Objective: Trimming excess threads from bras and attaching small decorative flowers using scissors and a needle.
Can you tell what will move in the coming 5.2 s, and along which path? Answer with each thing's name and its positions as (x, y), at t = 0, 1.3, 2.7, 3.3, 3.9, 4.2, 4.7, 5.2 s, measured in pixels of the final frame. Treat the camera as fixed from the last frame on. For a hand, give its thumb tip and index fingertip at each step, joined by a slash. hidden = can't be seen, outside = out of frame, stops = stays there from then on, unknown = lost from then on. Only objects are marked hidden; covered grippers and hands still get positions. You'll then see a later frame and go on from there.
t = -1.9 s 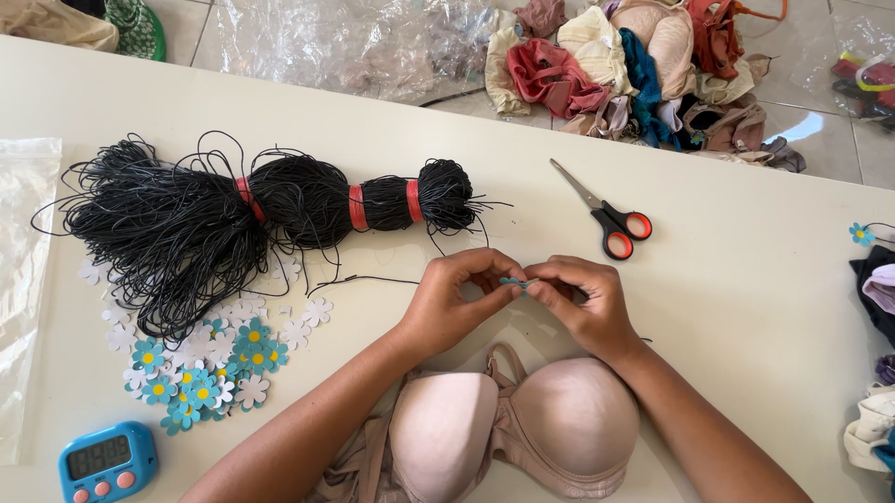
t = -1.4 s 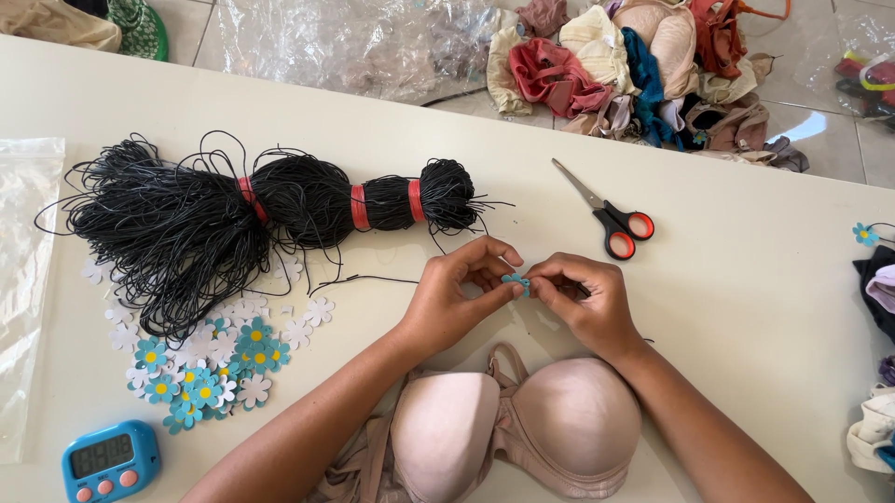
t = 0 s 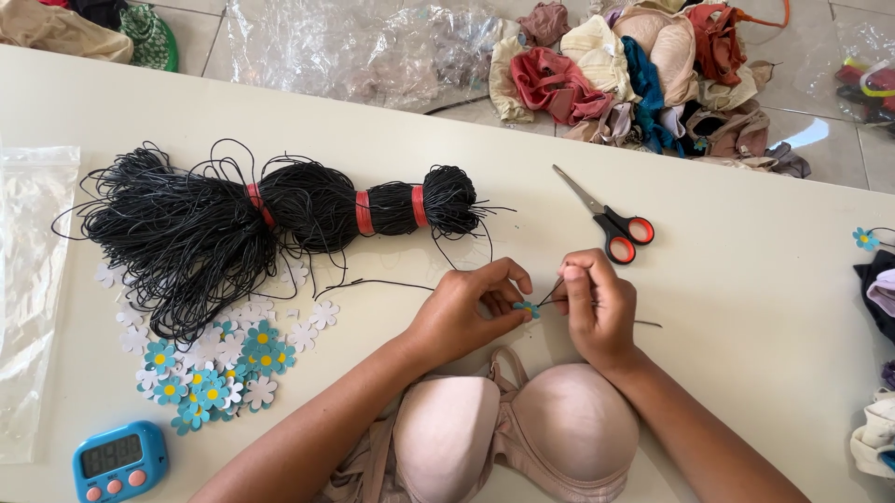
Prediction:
pale pink padded bra: (503, 430) (503, 430) (501, 438) (524, 404) (569, 412) (553, 442) (546, 439) (527, 465)
small blue paper flower: (526, 309) hidden (489, 313) (479, 307) (470, 308) (462, 306) (470, 315) (467, 322)
short black cord: (548, 295) (533, 305) (512, 262) (503, 252) (497, 253) (490, 247) (499, 260) (497, 268)
left hand: (523, 316)/(525, 293) (533, 320)/(519, 322) (512, 273)/(510, 269) (507, 263)/(504, 258) (496, 264)/(490, 278) (486, 262)/(489, 263) (496, 274)/(494, 272) (494, 280)/(495, 282)
right hand: (573, 265)/(558, 281) (549, 280)/(538, 291) (511, 369)/(507, 340) (498, 399)/(479, 365) (620, 479)/(647, 449) outside/(545, 458) (505, 469)/(512, 462) (541, 475)/(542, 471)

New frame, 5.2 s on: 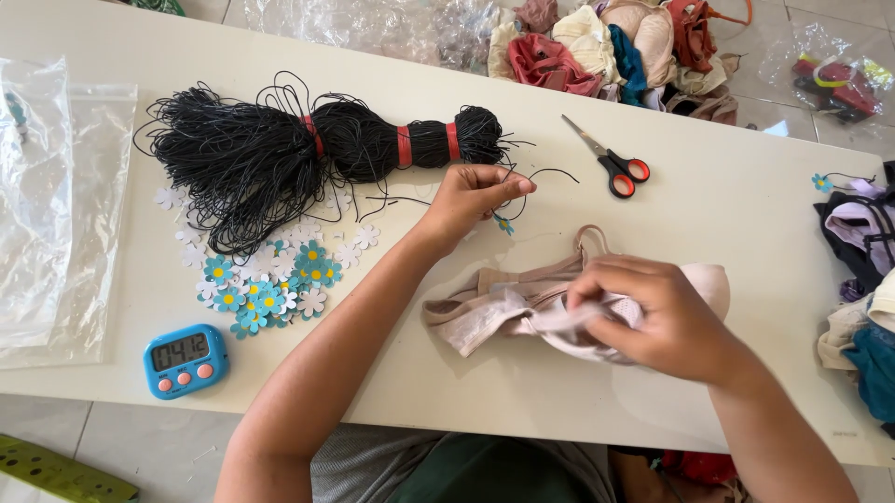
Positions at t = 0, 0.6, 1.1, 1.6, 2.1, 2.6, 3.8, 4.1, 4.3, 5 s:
pale pink padded bra: (573, 310) (604, 293) (610, 292) (609, 296) (611, 301) (617, 256) (593, 283) (588, 305) (588, 309) (584, 312)
small blue paper flower: (505, 226) (511, 235) (515, 243) hidden hidden hidden hidden (522, 265) (518, 256) hidden
short black cord: (531, 176) (545, 179) (543, 209) (541, 223) (572, 252) hidden hidden (549, 243) (555, 218) (544, 231)
left hand: (530, 185)/(528, 192) (547, 185)/(545, 183) (541, 218)/(541, 215) (542, 228)/(543, 225) (560, 254)/(560, 250) (495, 157)/(499, 171) (530, 189)/(529, 188) (557, 235)/(557, 236) (544, 223)/(546, 224) (549, 220)/(550, 217)
right hand: (586, 317)/(585, 315) (630, 205)/(611, 172) (623, 201)/(599, 157) (605, 211)/(587, 153) (671, 195)/(651, 153) (641, 184)/(627, 176) (614, 172)/(596, 176) (591, 196)/(584, 211) (599, 198)/(588, 213) (580, 234)/(574, 227)

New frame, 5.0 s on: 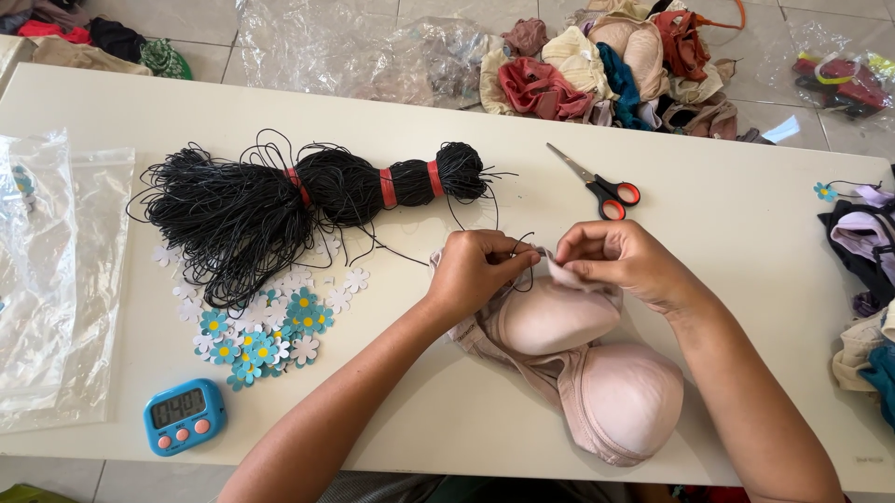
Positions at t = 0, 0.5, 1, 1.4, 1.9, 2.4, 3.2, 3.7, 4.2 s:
pale pink padded bra: (573, 349) (574, 350) (595, 373) (596, 365) (565, 372) stops
small blue paper flower: hidden hidden hidden (587, 282) (570, 279) (572, 279) (572, 272) (567, 275) hidden
short black cord: (529, 268) (557, 269) (580, 264) (582, 268) (582, 272) (578, 252) (581, 257) (575, 263) (577, 264)
left hand: (532, 257)/(533, 254) (538, 267)/(540, 233) (573, 280)/(581, 216) (569, 266)/(602, 250) (567, 262)/(571, 255) (569, 252)/(567, 248) (572, 258)/(575, 255) (569, 256)/(569, 258) (570, 272)/(572, 264)
right hand: (566, 268)/(559, 261) (585, 225)/(580, 211) (589, 260)/(584, 248) (589, 269)/(587, 261) (587, 273)/(585, 268) (592, 263)/(588, 261) (588, 254)/(581, 255) (580, 262)/(574, 255) (579, 261)/(577, 261)

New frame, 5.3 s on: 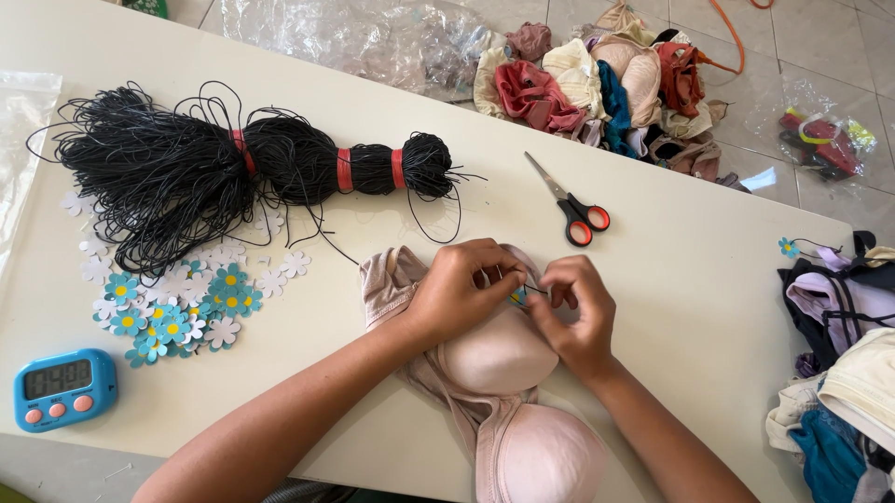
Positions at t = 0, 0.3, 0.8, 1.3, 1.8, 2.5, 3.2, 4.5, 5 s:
small blue paper flower: (517, 295) (516, 299) (524, 299) (528, 313) (530, 297) hidden hidden (549, 309) (548, 312)
left hand: (519, 277)/(523, 272) (522, 284)/(526, 281) (524, 287)/(533, 275) (536, 300)/(537, 294) (530, 291)/(530, 283) (524, 292)/(521, 283) (520, 289)/(517, 283) (521, 285)/(525, 285) (523, 292)/(528, 294)
right hand: (529, 287)/(536, 281) (527, 291)/(534, 298) (536, 301)/(538, 306) (545, 286)/(545, 295) (516, 300)/(527, 286) (530, 290)/(528, 281) (531, 282)/(534, 280) (533, 286)/(536, 292) (541, 289)/(542, 298)

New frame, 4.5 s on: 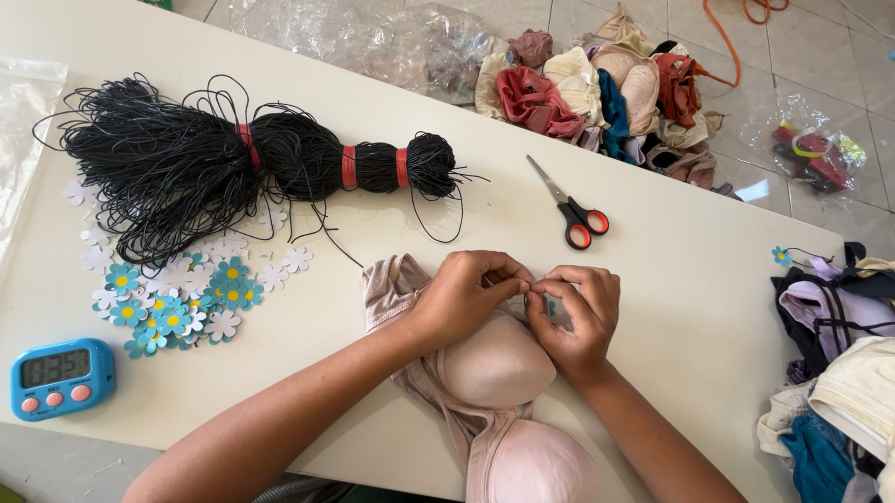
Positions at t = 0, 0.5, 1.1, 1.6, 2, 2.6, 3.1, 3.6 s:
pale pink padded bra: (492, 411) (492, 411) (492, 411) (492, 411) (492, 411) (492, 411) (492, 411) (481, 433)
small blue paper flower: (551, 307) (551, 310) (551, 308) (547, 315) (523, 313) (522, 307) (505, 321) (505, 321)
short black cord: (531, 289) (532, 295) (527, 297) (527, 303) (523, 304) (517, 289) (497, 288) (497, 288)
left hand: (522, 285)/(526, 285) (524, 292)/(529, 293) (518, 294)/(522, 292) (523, 291)/(528, 289) (518, 290)/(523, 291) (514, 277)/(521, 274) (475, 218)/(488, 205) (455, 205)/(470, 212)
right hand: (534, 286)/(537, 292) (542, 289)/(542, 298) (544, 287)/(542, 298) (546, 292)/(544, 304) (534, 308)/(536, 316) (544, 304)/(539, 302) (569, 273)/(547, 289) (510, 407)/(518, 344)

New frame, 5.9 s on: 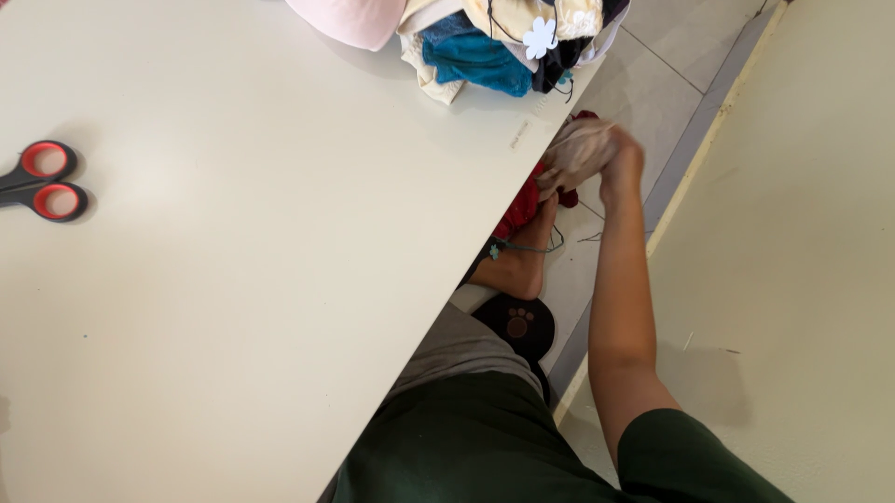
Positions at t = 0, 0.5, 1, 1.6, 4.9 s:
beige undergarment: (576, 151) (548, 191) (548, 191) hidden (620, 173)
black strappy undergarment: hidden hidden (561, 283) (275, 311) outside
right hand: (612, 127)/(602, 130) (487, 209)/(509, 216) (560, 346)/(532, 352) (51, 306)/(53, 309) (651, 175)/(616, 186)

